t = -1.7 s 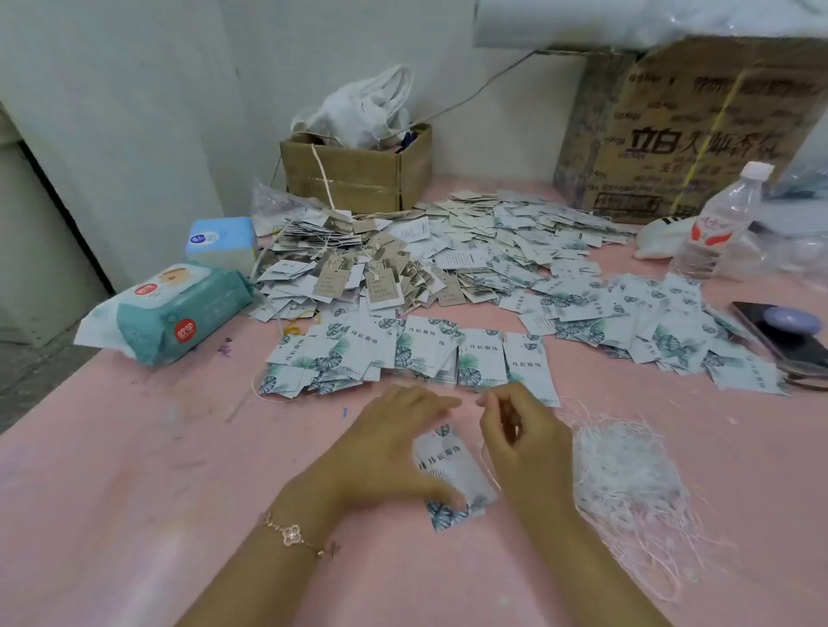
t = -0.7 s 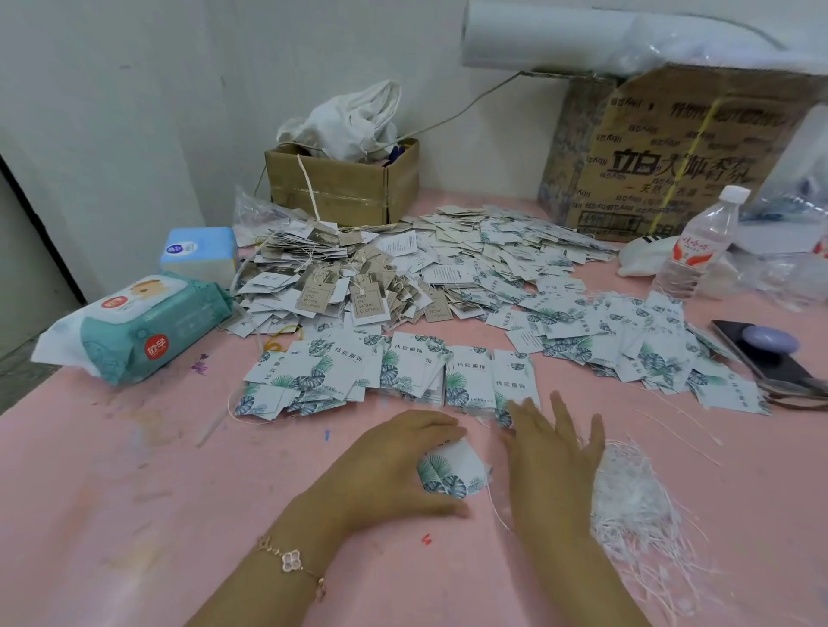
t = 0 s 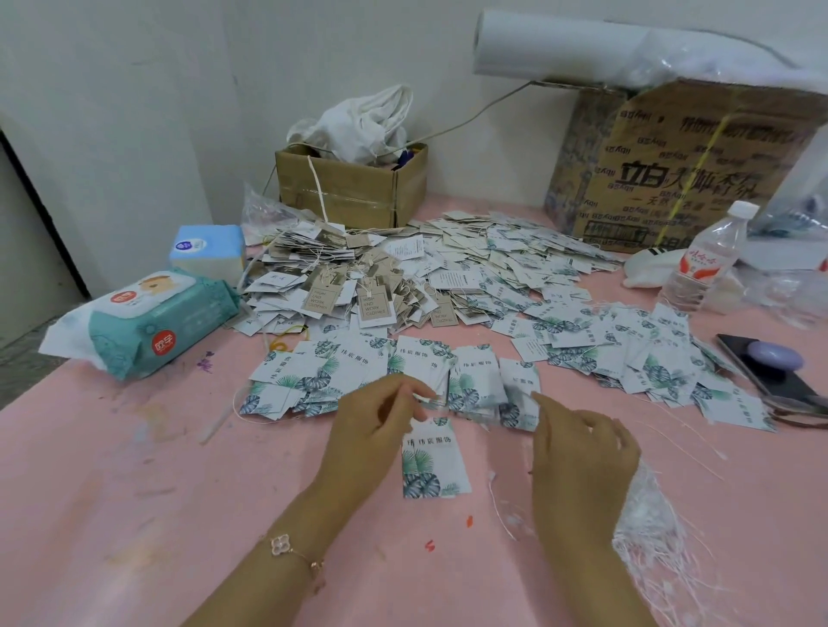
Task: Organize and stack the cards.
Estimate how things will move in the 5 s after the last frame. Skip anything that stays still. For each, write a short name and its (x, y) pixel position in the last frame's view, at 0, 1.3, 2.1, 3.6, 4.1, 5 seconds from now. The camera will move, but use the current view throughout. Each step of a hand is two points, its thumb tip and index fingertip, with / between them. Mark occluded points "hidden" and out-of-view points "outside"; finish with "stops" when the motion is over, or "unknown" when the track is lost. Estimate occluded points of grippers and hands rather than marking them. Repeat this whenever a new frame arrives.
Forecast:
white card with green leaf print: (433, 460) (428, 471) (422, 455) (415, 472) stops
white card with green leaf print: (481, 411) (369, 398) (362, 455) (377, 585) (386, 618) outside
thin white string: (499, 507) hidden hidden (511, 513) (528, 512) (434, 551)
left hand: (410, 388)/(436, 397) (364, 375)/(373, 365) (373, 424)/(402, 427) (392, 532)/(376, 461) (400, 532)/(407, 461) (445, 569)/(434, 582)
right hand: (548, 439)/(543, 409) (428, 502)/(418, 427) (472, 478)/(447, 421) (519, 516)/(520, 517) (545, 528)/(527, 534) (438, 553)/(426, 554)

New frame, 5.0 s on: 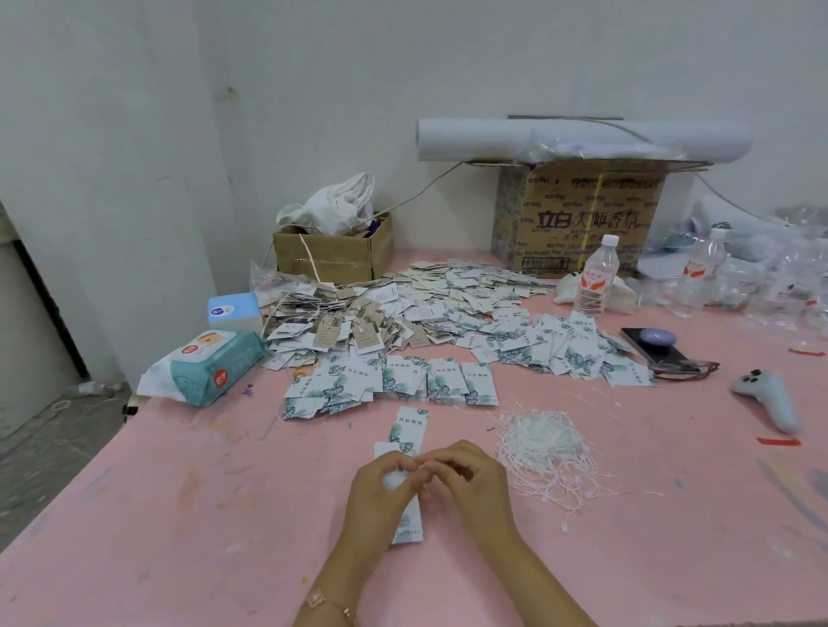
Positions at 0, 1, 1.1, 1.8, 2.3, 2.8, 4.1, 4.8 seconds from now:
white card with green leaf print: (401, 495) (392, 490) (394, 492) (376, 484) (378, 486) (385, 488) (390, 484) (428, 476)
thin white string: (426, 467) (421, 461) (418, 462) (414, 454) (439, 457) (445, 462) (456, 488) (447, 459)
left hand: (433, 472)/(427, 479) (420, 466)/(418, 469) (423, 468)/(421, 470) (377, 448)/(384, 450) (372, 445)/(382, 451) (392, 445)/(396, 450) (389, 456)/(396, 447) (427, 451)/(436, 440)
right hand: (428, 466)/(419, 460) (425, 464)/(422, 441) (412, 480)/(406, 465) (441, 456)/(446, 469) (486, 435)/(482, 458) (496, 438)/(497, 448) (487, 455)/(474, 437) (446, 465)/(446, 444)

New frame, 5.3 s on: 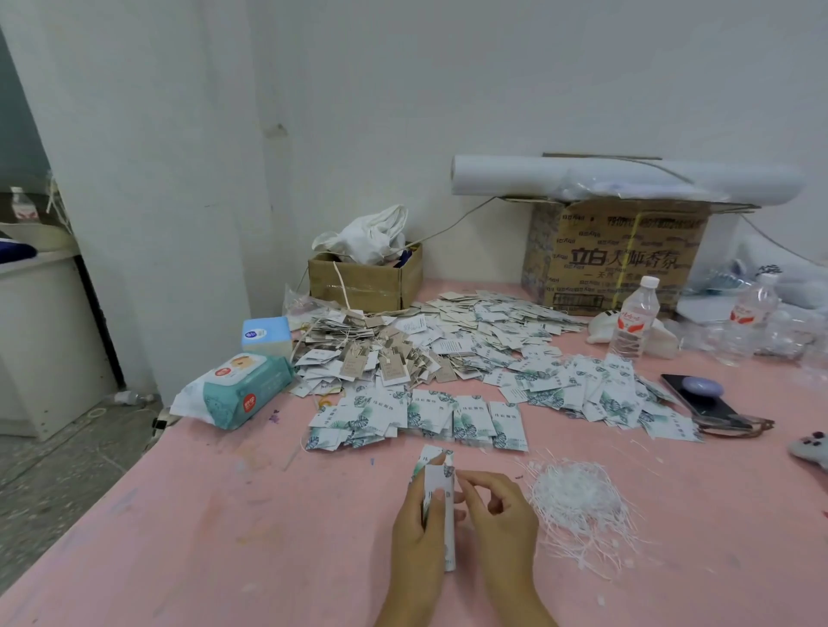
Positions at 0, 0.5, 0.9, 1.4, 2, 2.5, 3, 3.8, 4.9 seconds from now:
white card with green leaf print: (442, 512) (448, 523) (448, 522) (457, 491) (453, 519) (461, 537) (482, 553) (481, 561) (443, 590)
thin white string: (459, 478) (454, 477) (460, 481) (465, 481) (468, 481) (482, 494) (493, 496) (481, 501) (456, 505)
left hand: (441, 492)/(446, 460) (446, 501)/(459, 476) (448, 499)/(456, 467) (451, 501)/(470, 464) (461, 501)/(467, 473) (463, 506)/(477, 493) (460, 511)/(475, 499) (464, 515)/(471, 511) (434, 488)/(435, 493)
right hand: (459, 487)/(456, 475) (459, 490)/(454, 479) (456, 492)/(457, 488) (465, 495)/(464, 490) (466, 492)/(468, 489) (468, 496)/(470, 496) (469, 503)/(486, 508) (456, 507)/(473, 511) (473, 496)/(476, 493)

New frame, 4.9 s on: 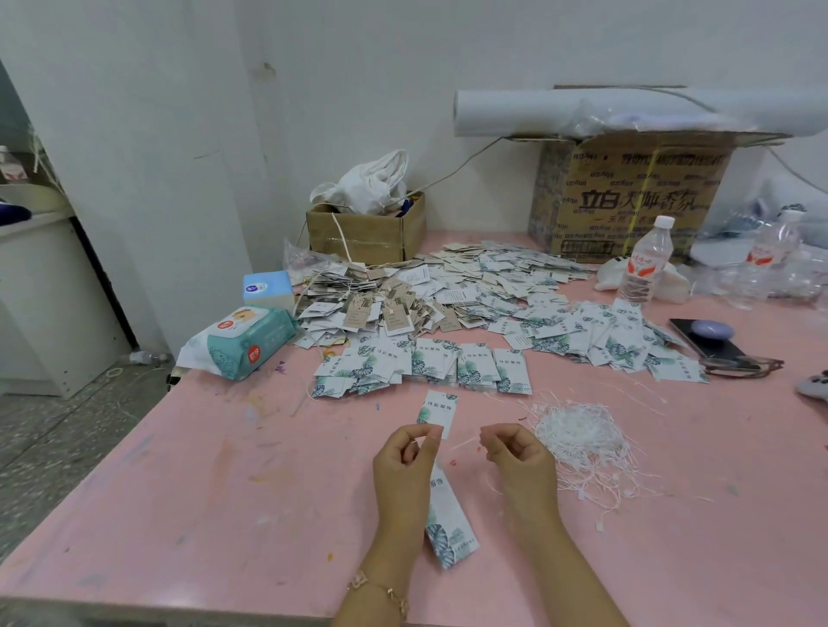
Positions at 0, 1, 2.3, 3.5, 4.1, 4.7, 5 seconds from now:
white card with green leaf print: (448, 520) (454, 526) (458, 527) (458, 523) (458, 523) (466, 518) (467, 519)
left hand: (438, 428)/(439, 433) (454, 435)/(452, 432) (462, 441)/(462, 436) stops
right hand: (477, 435)/(479, 432) (468, 438)/(471, 434) (469, 440)/(469, 442) (470, 442)/(471, 446) (469, 445)/(471, 446) (463, 446)/(473, 432) (462, 446)/(470, 437)

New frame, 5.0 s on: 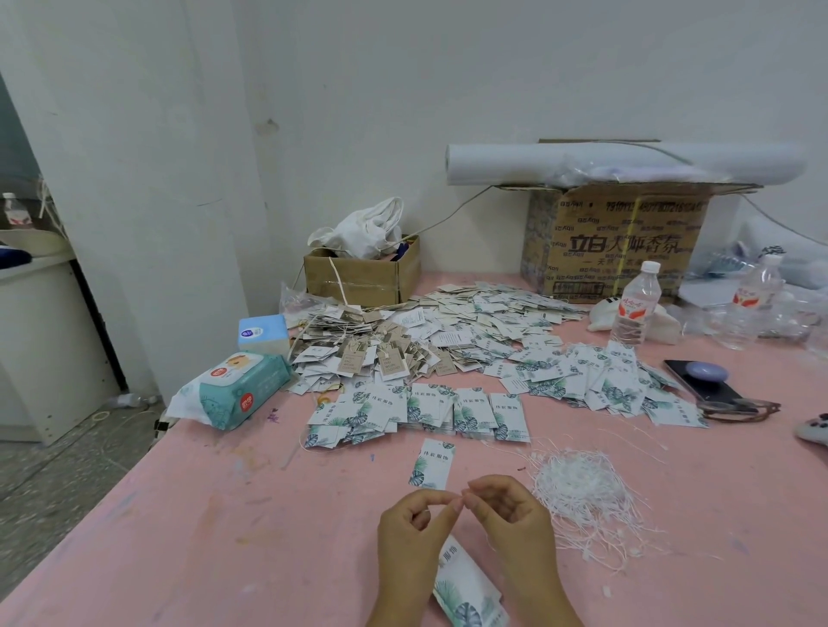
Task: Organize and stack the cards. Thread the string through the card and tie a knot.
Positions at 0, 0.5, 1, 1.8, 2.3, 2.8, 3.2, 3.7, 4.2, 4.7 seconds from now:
white card with green leaf print: (433, 464) (433, 464) (433, 464) (433, 464) (433, 464) (433, 464) (433, 464) (433, 464) (432, 463) (440, 483)
white card with green leaf print: (466, 587) (469, 586) (470, 585) (462, 579) (444, 506) (479, 488) (609, 388) (583, 411) stops
thin white string: (462, 499) (464, 502) (464, 508) (430, 503) (401, 448) hidden hidden hidden hidden hidden
left hand: (464, 499)/(461, 498) (471, 505)/(463, 502) (475, 515)/(463, 510) (418, 481)/(428, 483) (380, 419)/(383, 429) (389, 468)/(395, 462) (400, 476)/(417, 471) (415, 490)/(429, 470) (448, 493)/(451, 456) (429, 499)/(453, 494)
right hand: (459, 503)/(468, 493) (460, 506)/(462, 501) (459, 506)/(459, 508) (444, 519)/(448, 474) (455, 508)/(452, 504) (483, 488)/(484, 489) (586, 374)/(610, 389) (552, 450)/(541, 432) (523, 443)/(507, 407) (527, 453)/(513, 453)

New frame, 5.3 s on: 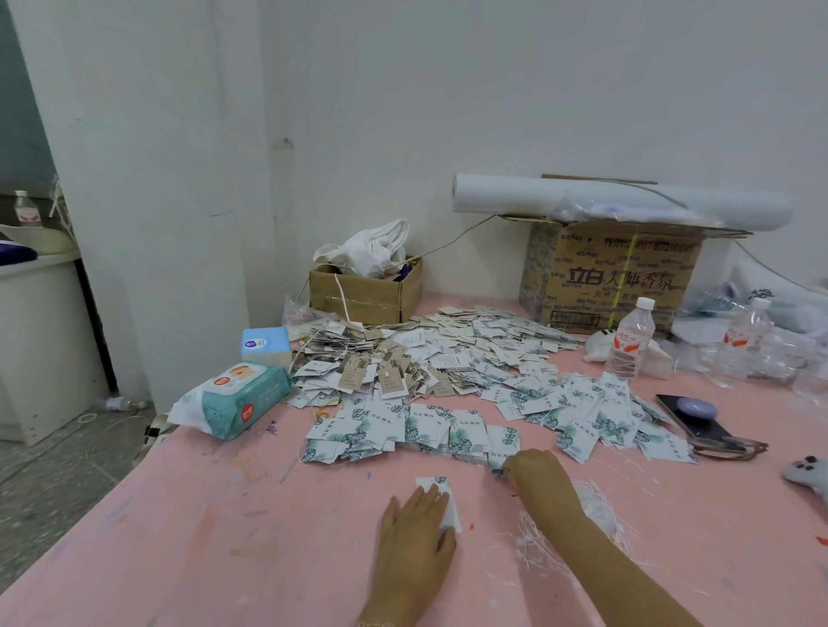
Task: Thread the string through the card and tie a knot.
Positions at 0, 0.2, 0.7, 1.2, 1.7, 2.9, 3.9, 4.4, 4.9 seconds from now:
white card with green leaf print: (440, 502) (438, 502) (438, 507) (431, 504) (430, 487) (400, 514) (409, 528) stops
white card with green leaf print: (503, 446) (503, 447) (478, 441) (384, 502) (385, 506) (396, 514) (406, 528) stops
thin white string: hidden hidden hidden hidden hidden (530, 518) (433, 502) (445, 510) (460, 539)
left hand: (446, 519)/(444, 480) (445, 516)/(441, 476) (400, 472)/(421, 486) (373, 488)/(385, 471) (381, 498)/(383, 471) (397, 487)/(405, 469) (436, 505)/(442, 509) (452, 526)/(447, 517) (428, 509)/(442, 513)
right hand: (546, 529)/(525, 503) (517, 475)/(511, 483) (485, 468)/(487, 456) (426, 528)/(421, 468) (439, 504)/(426, 472) (537, 522)/(531, 528) (438, 505)/(424, 498) (447, 509)/(433, 498) (472, 498)/(463, 497)

